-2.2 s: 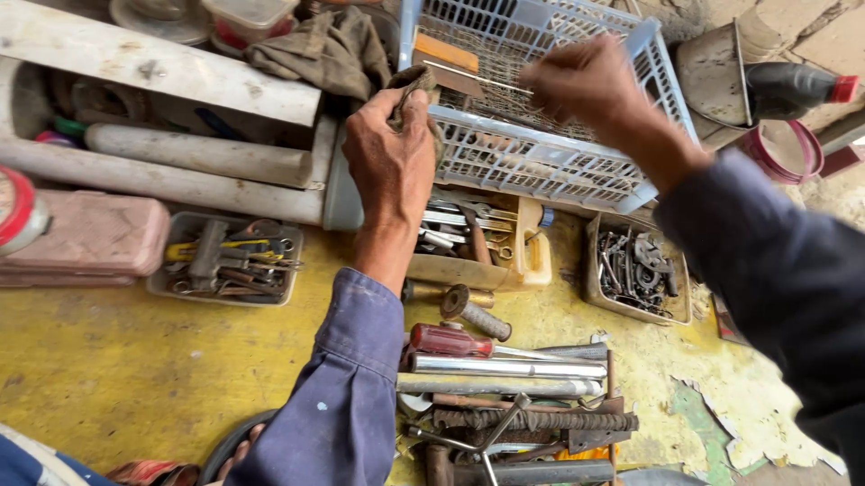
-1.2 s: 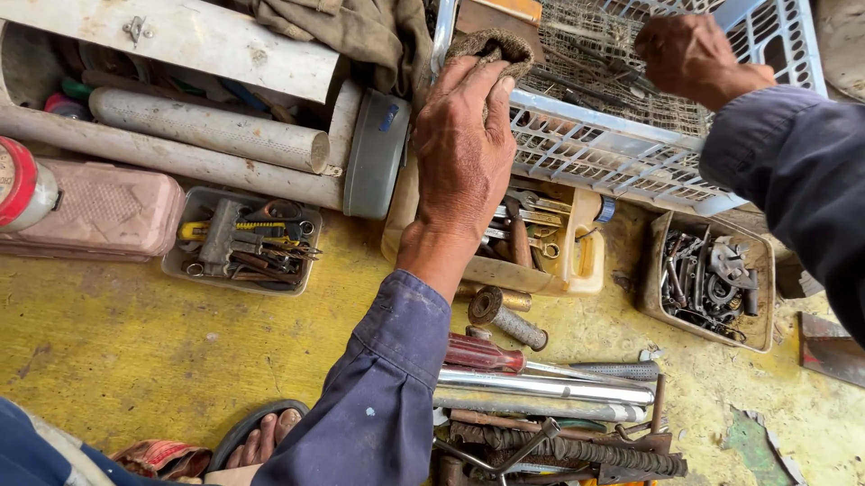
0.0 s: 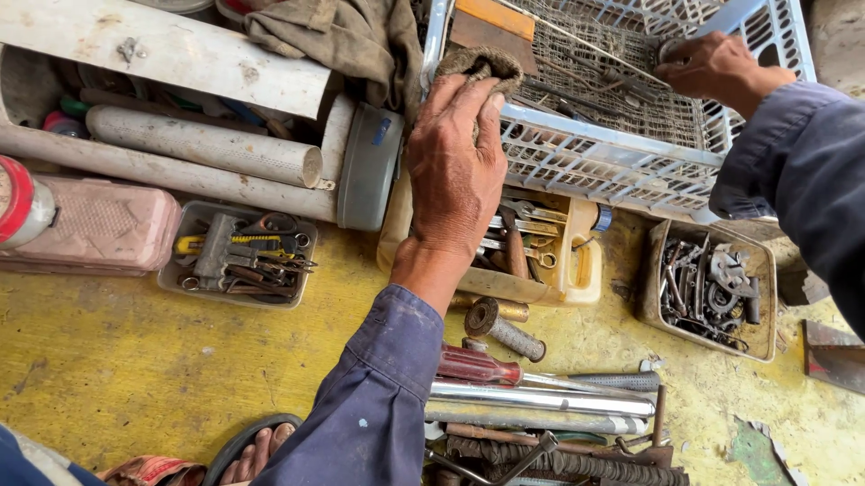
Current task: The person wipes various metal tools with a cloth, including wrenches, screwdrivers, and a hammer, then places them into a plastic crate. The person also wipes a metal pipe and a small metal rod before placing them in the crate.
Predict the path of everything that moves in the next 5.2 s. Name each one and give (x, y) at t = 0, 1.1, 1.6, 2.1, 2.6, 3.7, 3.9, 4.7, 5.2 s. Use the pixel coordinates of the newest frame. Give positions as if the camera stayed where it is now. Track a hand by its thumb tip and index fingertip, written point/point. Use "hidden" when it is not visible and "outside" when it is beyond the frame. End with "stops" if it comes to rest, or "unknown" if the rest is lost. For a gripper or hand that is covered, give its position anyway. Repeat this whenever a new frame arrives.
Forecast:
dark T-handle socket wrench: hidden hidden (537, 109) (597, 89) (579, 104) (604, 101) (605, 99) (600, 80) (600, 80)
left hand: (492, 94)/(492, 79) (476, 97)/(478, 89) stops
right hand: (659, 68)/(671, 60) (558, 120)/(539, 108) (582, 116)/(574, 107) (671, 105)/(696, 111) (642, 129)/(622, 127) (638, 111)/(648, 99) (649, 108)/(654, 100) (595, 116)/(589, 128) (543, 89)/(521, 99)

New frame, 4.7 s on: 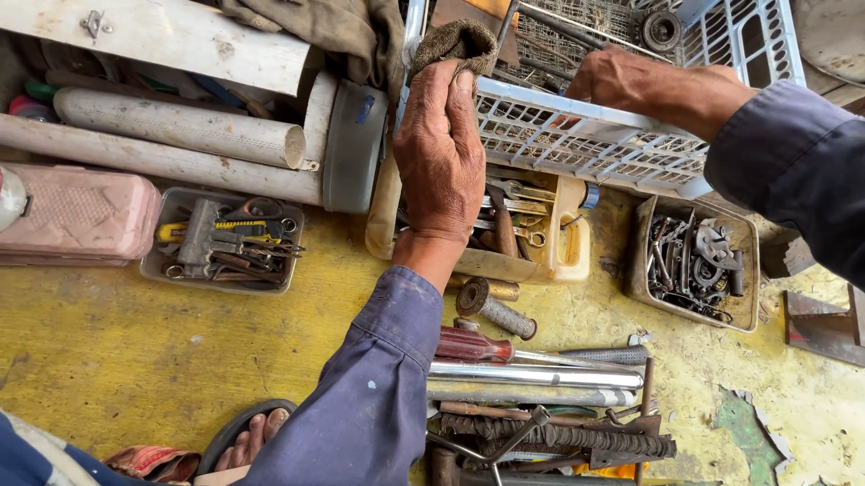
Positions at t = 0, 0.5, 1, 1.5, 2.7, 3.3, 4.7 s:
short grey metal pipe: hidden hidden hidden (570, 55) (589, 8) (615, 28) (615, 28)
right hand: (578, 93)/(572, 106) (525, 67)/(503, 78) (541, 77)/(546, 65) (588, 91)/(586, 86) (619, 14)/outside (567, 96)/(561, 92) (578, 93)/(564, 78)

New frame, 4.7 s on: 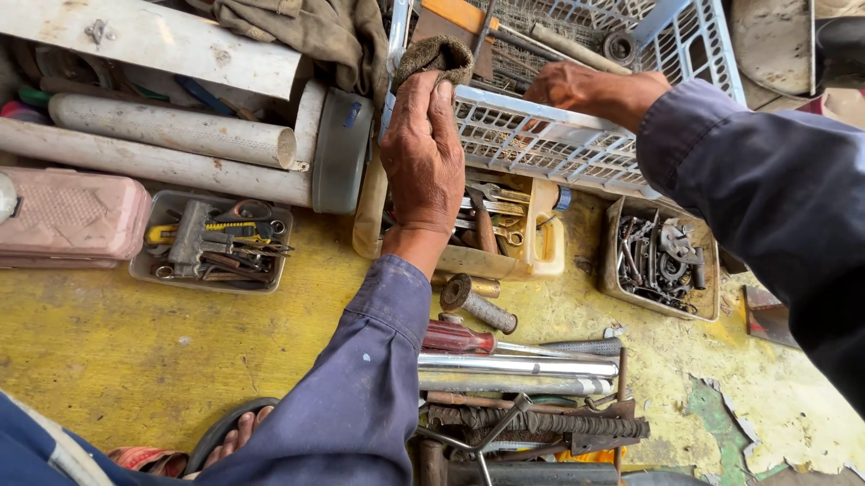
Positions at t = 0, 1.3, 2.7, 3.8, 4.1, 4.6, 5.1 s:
dirty olive-brown wiping cloth: (435, 61) (568, 128) (521, 106) (521, 112) (522, 114) (519, 107) (523, 114)
black metal rod with flat eyelet end: hidden outside (559, 131) (563, 157) (564, 158) (555, 142) (560, 153)
left hand: (444, 87)/(443, 77) outside/(584, 22) outside outside outside outside (530, 1)/outside
right hand: (548, 109)/(535, 96) outside/(758, 26) (556, 201)/(560, 208) (570, 197)/(562, 227) (571, 203)/(562, 224) (562, 209)/(574, 213) (561, 217)/(577, 221)

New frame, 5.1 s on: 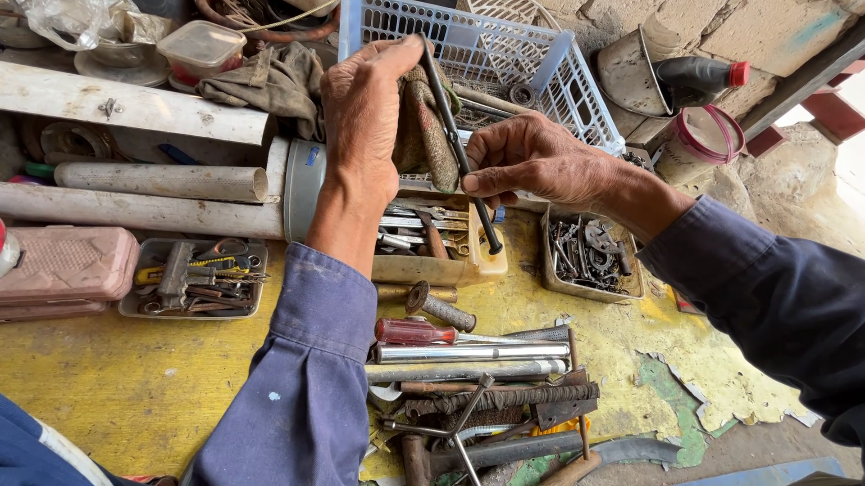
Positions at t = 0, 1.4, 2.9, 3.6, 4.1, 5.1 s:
dirty olive-brown wiping cloth: (427, 121) (424, 130) (430, 163) (411, 163) (412, 168) (441, 160)
black metal rod with flat eyelet end: (456, 143) (462, 147) (454, 163) (426, 155) (425, 154) (453, 144)
left hand: (414, 52)/(425, 47) (417, 48)/(416, 61) (436, 81)/(440, 113) (403, 75)/(411, 114) (406, 83)/(418, 107) (442, 74)/(447, 105)
right hand: (466, 187)/(481, 192) (484, 171)/(477, 176) (468, 184)/(462, 189) (499, 93)/(493, 97) (483, 123)/(472, 121) (533, 54)/(529, 61)

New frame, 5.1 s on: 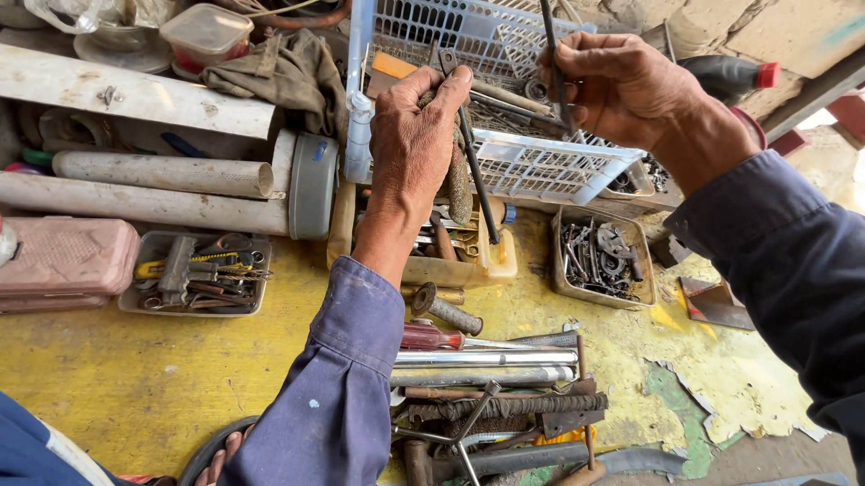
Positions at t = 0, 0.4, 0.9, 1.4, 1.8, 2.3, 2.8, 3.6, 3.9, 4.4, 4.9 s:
dirty olive-brown wiping cloth: (457, 165) (463, 167) (467, 166) (429, 162) (437, 165) (437, 174) (439, 184) stops
black metal rod with flat eyelet end: (470, 149) (480, 152) (485, 152) (437, 160) (458, 139) (458, 151) (460, 162) (455, 176) (458, 176) (458, 163) (457, 166)
black metal eyelet rod with bent tip: (556, 65) (563, 31) (563, 47) (521, 104) (491, 146) (491, 142) (482, 162) (472, 191) (470, 191) (473, 178) (477, 184)
left hand: (463, 73)/(466, 106) (470, 71)/(476, 102) (482, 70)/(486, 92) (441, 64)/(426, 106) (441, 60)/(446, 88) (450, 70)/(464, 91) (472, 71)/(456, 113) (456, 80)/(441, 117) (459, 83)/(442, 128) (449, 76)/(453, 117) (459, 83)/(455, 125)
right hand: (562, 53)/(558, 60) (569, 33)/(563, 39) (558, 48)/(556, 56) (524, 110)/(509, 90) (500, 157)/(487, 152) (494, 148)/(485, 155) (486, 167)/(480, 176) (473, 175)/(479, 192) (473, 178)/(478, 192) (475, 172)/(486, 190) (469, 182)/(485, 195)

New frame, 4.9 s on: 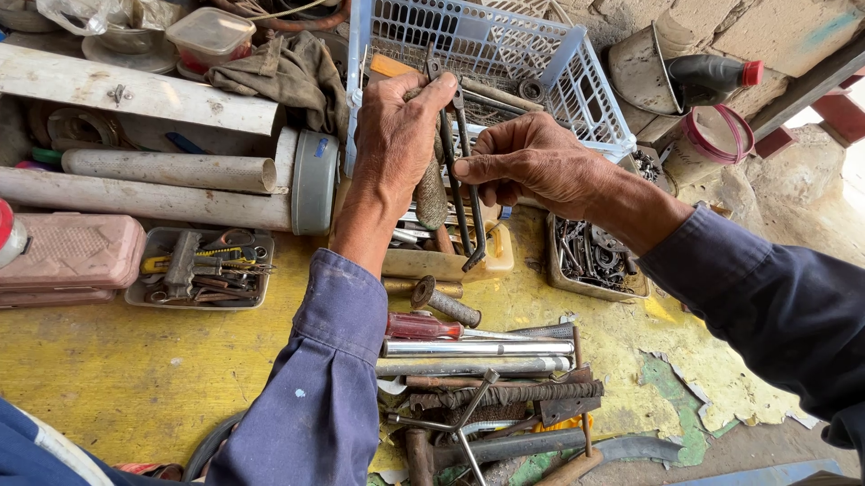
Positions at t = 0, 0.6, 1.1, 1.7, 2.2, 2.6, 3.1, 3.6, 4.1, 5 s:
dirty olive-brown wiping cloth: (431, 178) (435, 186) (436, 189) (431, 186) (432, 194) (433, 205) (426, 223) (435, 231) (449, 195) (453, 177)
black metal rod with flat eyelet end: (450, 157) (453, 165) (456, 168) (449, 166) (459, 178) (454, 184) (452, 189) (459, 196) (467, 149) (473, 153)
black metal eyelet rod with bent tip: (469, 173) (469, 178) (469, 181) (469, 174) (468, 181) (465, 186) (462, 192) (465, 197) (484, 151) (478, 153)
left hand: (450, 77)/(448, 118) (458, 83)/(448, 117) (462, 84)/(452, 109) (431, 87)/(421, 133) (434, 99)/(428, 147) (435, 117)/(420, 159) (450, 128)/(415, 173) (470, 156)/(439, 165) (420, 136)/(421, 155) (409, 122)/(430, 156)
right hand: (462, 171)/(477, 184) (463, 176)/(478, 183) (463, 178)/(475, 182) (459, 173)/(470, 181) (462, 177)/(462, 184) (456, 185)/(450, 194) (458, 189)/(445, 198) (463, 194)/(450, 201) (470, 147)/(474, 165) (457, 167)/(451, 168)

